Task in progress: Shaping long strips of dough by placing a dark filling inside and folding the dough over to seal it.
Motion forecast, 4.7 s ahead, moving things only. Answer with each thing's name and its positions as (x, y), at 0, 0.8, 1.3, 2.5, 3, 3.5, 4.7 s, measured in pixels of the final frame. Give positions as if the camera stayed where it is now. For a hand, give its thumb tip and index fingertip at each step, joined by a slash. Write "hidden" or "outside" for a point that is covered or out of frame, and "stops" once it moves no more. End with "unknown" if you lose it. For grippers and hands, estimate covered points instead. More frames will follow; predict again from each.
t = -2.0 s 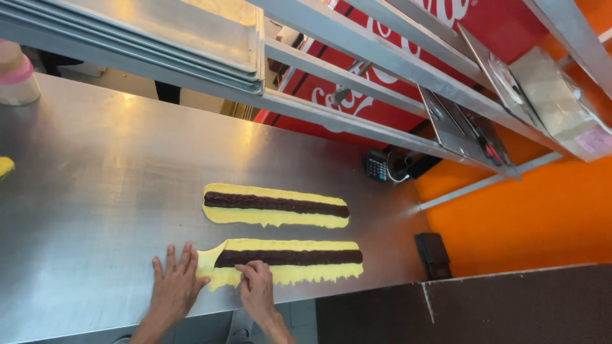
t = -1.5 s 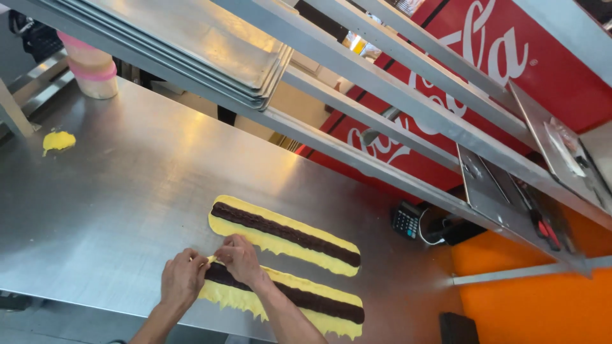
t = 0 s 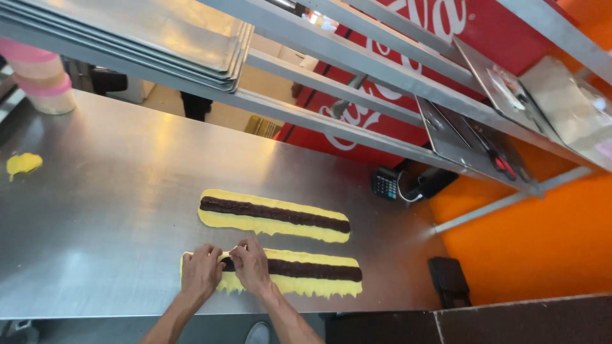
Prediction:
left hand: (218, 261)/(217, 259) (232, 276)/(230, 275) (234, 281)/(238, 273) (258, 288)/(262, 274) (270, 262)/(266, 266) (273, 289)/(278, 275) (292, 291)/(294, 273)
right hand: (235, 254)/(231, 255) (242, 246)/(239, 246) (250, 273)/(249, 273) (279, 273)/(270, 273) (284, 257)/(282, 258) (293, 279)/(283, 278) (313, 261)/(306, 259)

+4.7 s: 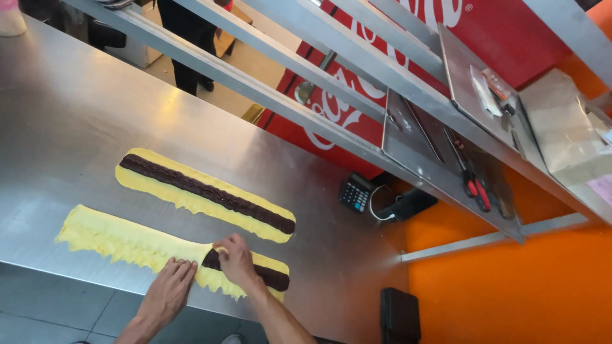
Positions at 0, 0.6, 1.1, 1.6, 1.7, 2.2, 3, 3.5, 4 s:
yellow dough strip with dark filling: (172, 251) (163, 256) (177, 257) (166, 256) (166, 255) (177, 257) (179, 257) (167, 259) (190, 259)
left hand: (186, 284)/(196, 264) (194, 270)/(205, 264) (215, 291)/(215, 274) (214, 272)/(221, 268) (211, 282)/(222, 276) (232, 289)/(235, 278) (234, 303)/(248, 283) (259, 277)/(257, 274) (256, 306)/(265, 288)
right hand: (219, 255)/(211, 250) (213, 272)/(214, 278) (238, 252)/(234, 249) (236, 277)/(234, 279) (236, 286)/(231, 282) (254, 257)/(251, 255) (270, 280)/(260, 280) (275, 279)/(274, 279) (287, 289)/(279, 288)

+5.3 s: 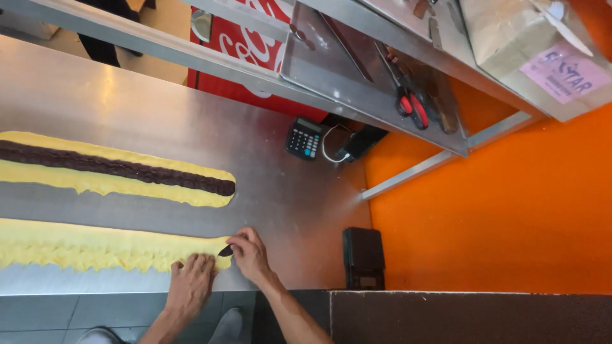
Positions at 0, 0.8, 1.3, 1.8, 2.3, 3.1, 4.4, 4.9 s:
yellow dough strip with dark filling: (94, 247) (119, 243) (104, 246) (101, 252) (109, 249) (101, 247) (85, 250) (97, 253)
left hand: (215, 267)/(211, 259) (209, 270)/(216, 261) (234, 250)/(231, 251) (231, 256)/(229, 253) (232, 251)/(229, 249) (228, 260)/(225, 259) (70, 299)/(80, 287) unknown
right hand: (234, 244)/(229, 240) (225, 265)/(220, 257) (243, 255)/(240, 251) (240, 264)/(233, 256) (242, 257)/(237, 250) (244, 254)/(238, 250) (200, 261)/(224, 245) (242, 261)/(239, 248)

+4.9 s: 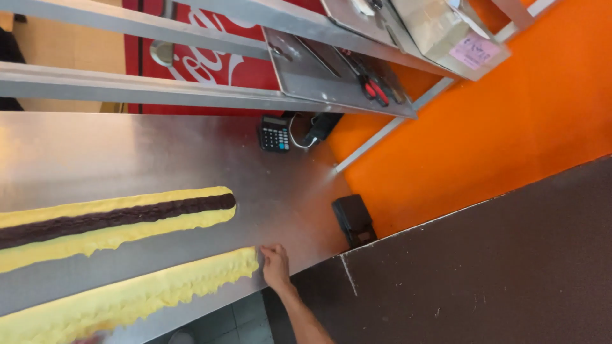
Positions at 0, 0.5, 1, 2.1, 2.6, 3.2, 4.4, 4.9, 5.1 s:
yellow dough strip with dark filling: (122, 302) (122, 302) (115, 297) (99, 301) (104, 309) (104, 309) (81, 309) (78, 314) (75, 304)
right hand: (268, 255)/(260, 246) (264, 253)/(257, 245) (263, 256)/(262, 246) outside/(24, 332) (231, 287)/(245, 265) (137, 309)/(145, 299) outside outside outside

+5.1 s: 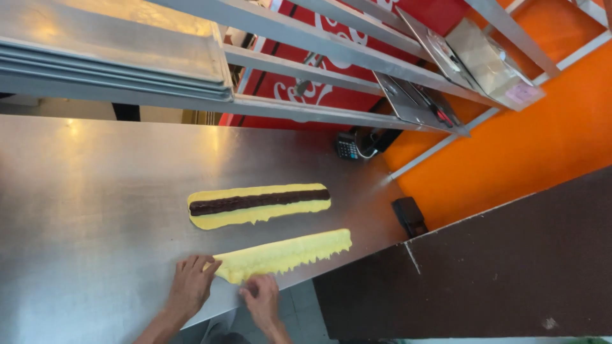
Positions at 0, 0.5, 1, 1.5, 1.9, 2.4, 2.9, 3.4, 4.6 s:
yellow dough strip with dark filling: (268, 257) (279, 255) (284, 252) (274, 259) (274, 255) (279, 258) (275, 257) (277, 262) (279, 257)
left hand: (211, 276)/(221, 266) (223, 280)/(225, 278) (221, 271)/(218, 266) (212, 278)/(221, 259) (241, 273)/(242, 276) (242, 263)/(239, 266) (225, 286)/(235, 257) (236, 278)/(242, 265) (270, 273)/(278, 248)
right hand: (239, 289)/(246, 285) (240, 273)/(240, 276) (242, 259)/(246, 261) (227, 269)/(227, 251) (247, 287)/(253, 280) (256, 263)/(258, 267) (240, 274)/(240, 252) (256, 285)/(260, 274) (289, 276)/(291, 274)

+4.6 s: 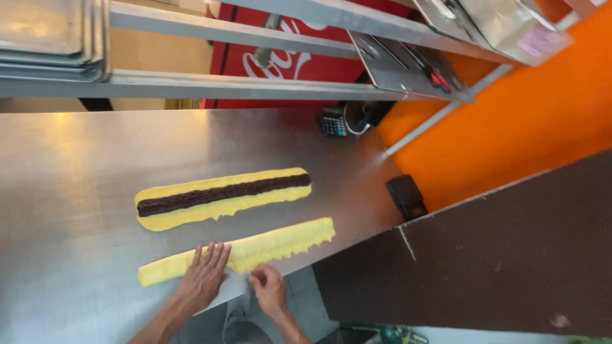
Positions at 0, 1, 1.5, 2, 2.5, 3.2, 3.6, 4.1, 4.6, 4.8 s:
left hand: (225, 274)/(230, 247) (229, 265)/(238, 242) (244, 258)/(246, 260) (239, 244)/(245, 238) (259, 253)/(261, 253) (253, 257)/(271, 233) (275, 250)/(274, 250) (266, 233)/(269, 236) (283, 253)/(286, 250) (285, 245)/(284, 246)
right hand: (248, 276)/(251, 273) (250, 245)/(256, 245) (252, 259)/(254, 261) (246, 237)/(259, 230) (268, 253)/(269, 254) (284, 242)/(289, 241) (282, 250)/(282, 251) (279, 229)/(288, 221) (288, 258)/(292, 253) (297, 245)/(297, 248)

